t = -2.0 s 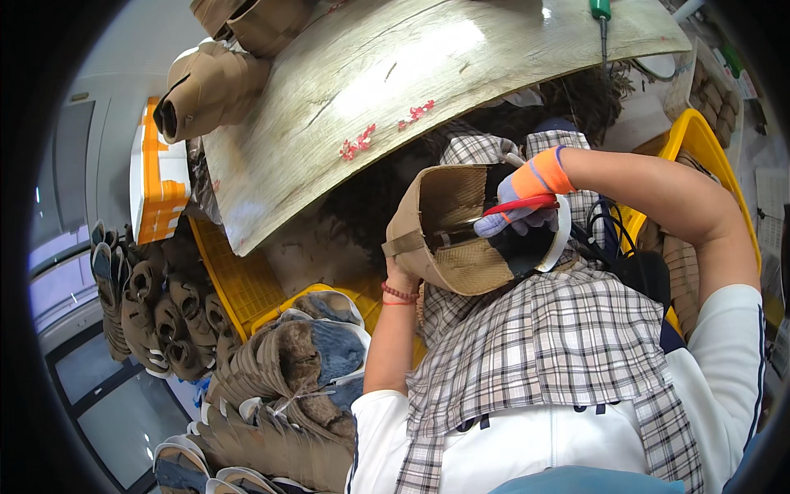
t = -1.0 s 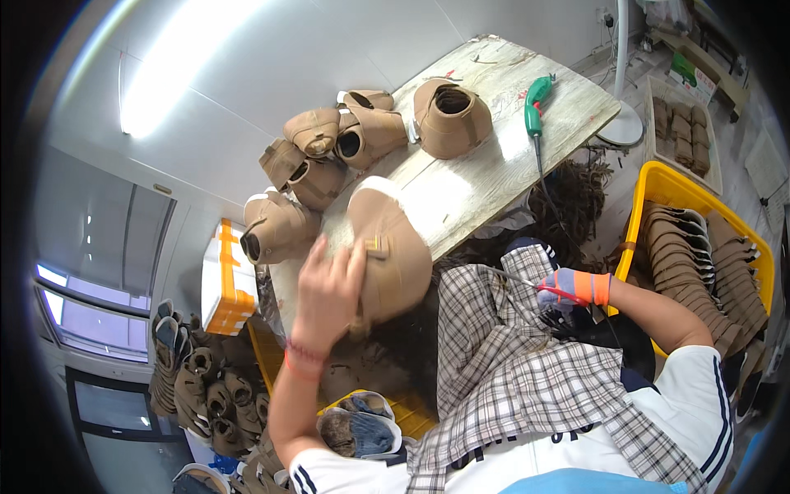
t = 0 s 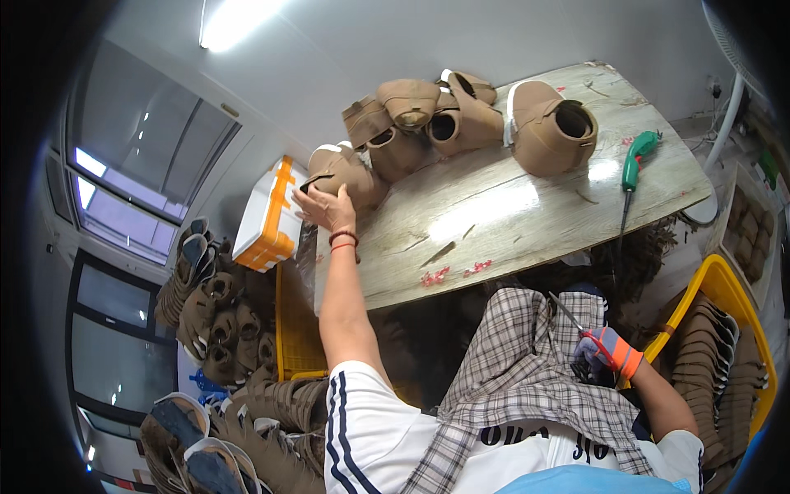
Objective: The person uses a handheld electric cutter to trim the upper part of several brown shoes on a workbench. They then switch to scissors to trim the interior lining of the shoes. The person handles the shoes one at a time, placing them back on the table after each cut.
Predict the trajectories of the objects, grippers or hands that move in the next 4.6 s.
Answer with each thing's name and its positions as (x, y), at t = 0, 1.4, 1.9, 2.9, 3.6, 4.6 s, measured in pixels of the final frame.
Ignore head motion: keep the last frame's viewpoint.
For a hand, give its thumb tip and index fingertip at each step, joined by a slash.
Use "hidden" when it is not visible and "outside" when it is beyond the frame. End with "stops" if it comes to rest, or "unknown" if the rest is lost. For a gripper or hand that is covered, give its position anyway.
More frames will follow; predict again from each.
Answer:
red-handled scissors: (585, 332) (558, 339) (556, 337) (576, 336) (585, 323) (589, 320)
brown shoe upper: (338, 175) (516, 356) (518, 358) stops
left hand: (349, 183)/(320, 179) (457, 347)/(476, 343) (458, 348)/(476, 343) stops
right hand: (585, 355)/(579, 355) (574, 343)/(571, 328) (570, 343)/(570, 327) (590, 339)/(588, 324) (598, 334)/(596, 318) (598, 328)/(601, 314)

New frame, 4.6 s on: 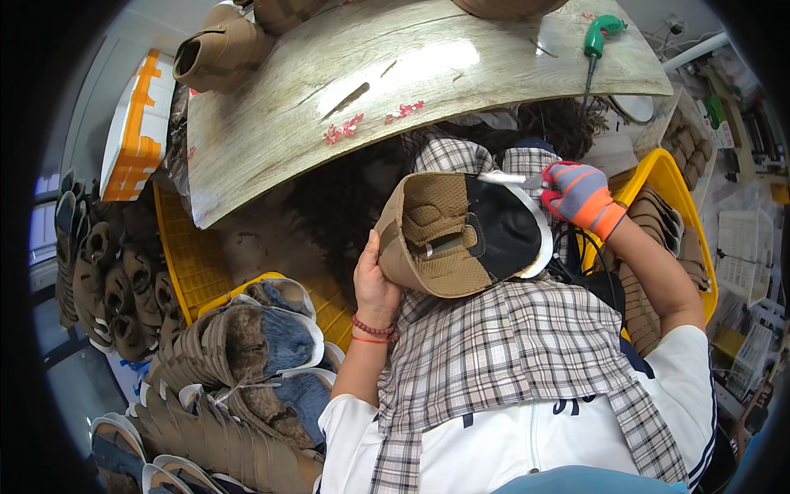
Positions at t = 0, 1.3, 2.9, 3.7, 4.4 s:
red-handled scissors: (533, 184) (495, 236) (509, 257) (508, 246) (495, 242)
brown shoe upper: (454, 233) (443, 242) (447, 243) (443, 240) (441, 248)
left hand: (369, 232)/(390, 219) (365, 248)/(389, 242) (368, 258)/(398, 252) (369, 263)/(394, 269) (408, 286)/(405, 266)
right hand: (546, 195)/(549, 179) (515, 241)/(514, 219) (531, 256)/(528, 240) (530, 251)/(527, 230) (515, 249)/(515, 230)

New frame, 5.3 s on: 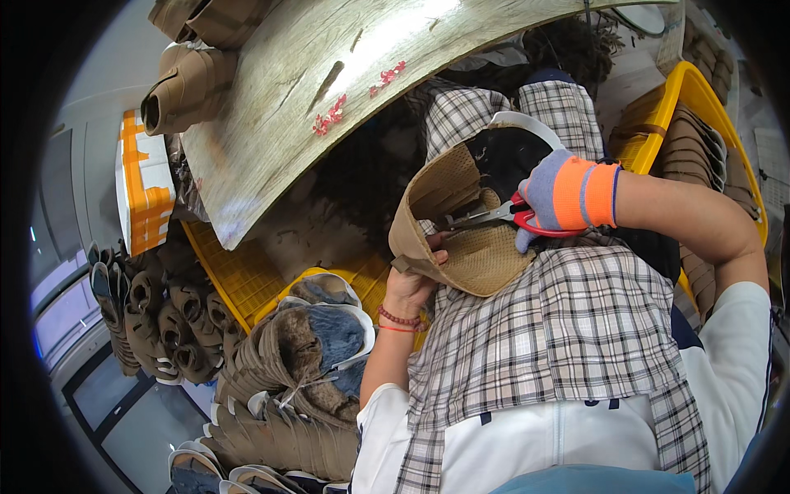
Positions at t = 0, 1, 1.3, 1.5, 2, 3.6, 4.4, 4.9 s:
red-handled scissors: (509, 212) (520, 190) (495, 177) (488, 182) (472, 190) (560, 168) (567, 145) (555, 138)
brown shoe upper: (469, 207) (468, 205) (461, 203) (460, 201) (460, 209) (358, 202) outside outside
brown shoe upper: (186, 90) (186, 90) (186, 90) (186, 90) (186, 90) (186, 90) (186, 90) (160, 101)
left hand: (442, 258)/(438, 236) (408, 220)/(408, 201) (398, 204)/(401, 184) (398, 203)/(401, 181) (403, 193)/(411, 177) (331, 224)/(320, 196) unknown
right hand: (528, 251)/(546, 199) (515, 208)/(567, 214) (472, 198)/(537, 208) (467, 207)/(531, 206) (502, 196)/(500, 162) (581, 161)/(585, 210) (577, 149)/(575, 187) (571, 135)/(571, 178)

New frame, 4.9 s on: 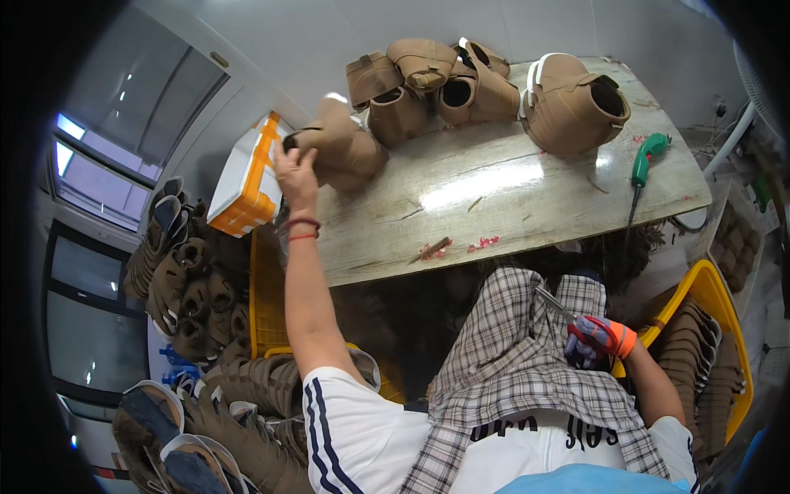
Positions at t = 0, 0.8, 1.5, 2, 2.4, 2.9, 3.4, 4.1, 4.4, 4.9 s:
red-handled scissors: (571, 320) (552, 327) (550, 328) (540, 325) (558, 330) (568, 312) (511, 356) (536, 354) (529, 370) (535, 368)
brown shoe upper: (328, 142) (495, 341) (497, 338) (499, 340) (498, 341) (496, 347) (482, 352) (487, 351) stops
left hand: (311, 154)/(300, 147) (430, 332)/(448, 331) (467, 334)/(466, 317) (468, 336)/(466, 319) (468, 337)/(467, 321) (462, 340)/(460, 322) (449, 367)/(451, 358) stops
right hand: (583, 320)/(573, 350) (564, 333)/(566, 317) (560, 338)/(561, 321) (552, 332)/(552, 316) (573, 336)/(567, 307) (577, 322)/(578, 304) (532, 362)/(527, 347) (548, 362)/(550, 345) (545, 376)/(545, 362) (551, 374)/(551, 358)

